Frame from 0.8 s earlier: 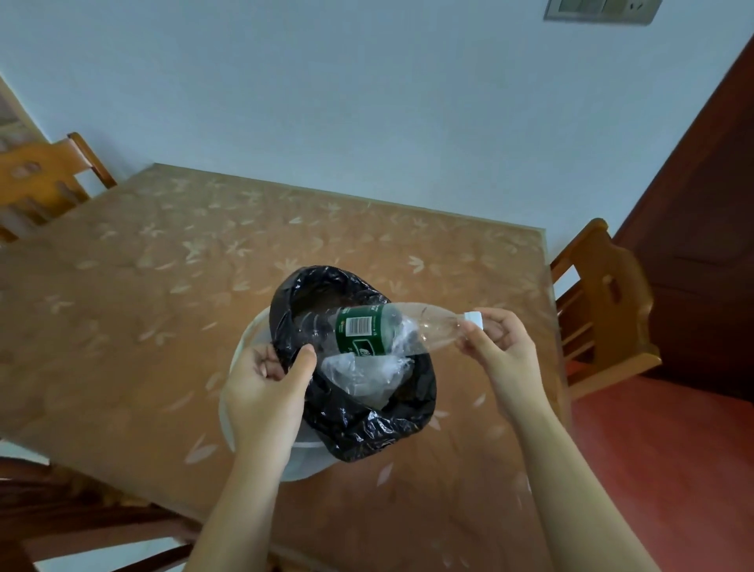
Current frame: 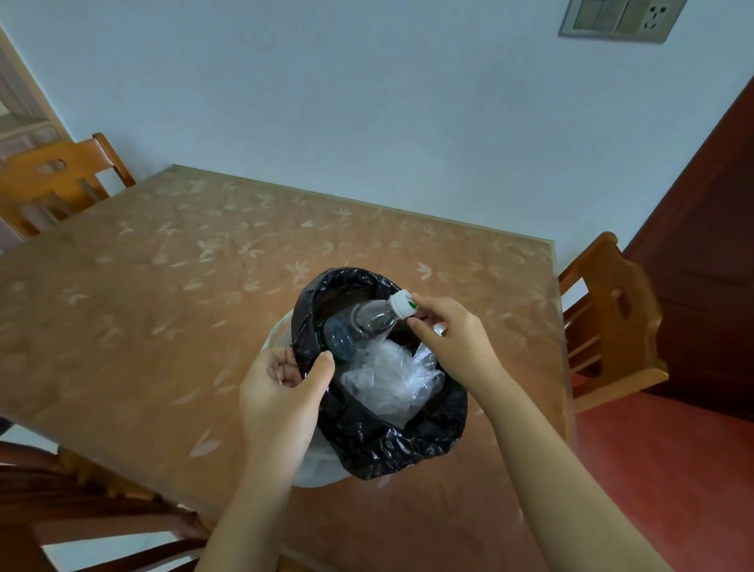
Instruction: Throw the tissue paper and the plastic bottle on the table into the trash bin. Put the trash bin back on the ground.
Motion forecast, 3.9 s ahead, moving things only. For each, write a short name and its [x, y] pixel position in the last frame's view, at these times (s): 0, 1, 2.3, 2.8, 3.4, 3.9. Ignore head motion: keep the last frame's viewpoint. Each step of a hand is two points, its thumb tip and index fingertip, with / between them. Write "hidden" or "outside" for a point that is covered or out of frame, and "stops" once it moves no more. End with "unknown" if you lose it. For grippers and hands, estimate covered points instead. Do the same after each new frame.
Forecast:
trash bin with black liner: [368, 377] [336, 441] hidden hidden outside outside
clear plastic bottle with green label: [365, 321] [331, 376] hidden hidden outside outside
left hand: [324, 352]/[307, 370] [286, 414]/[268, 434] unknown
right hand: [411, 318]/[408, 293] [494, 531]/[503, 497] unknown

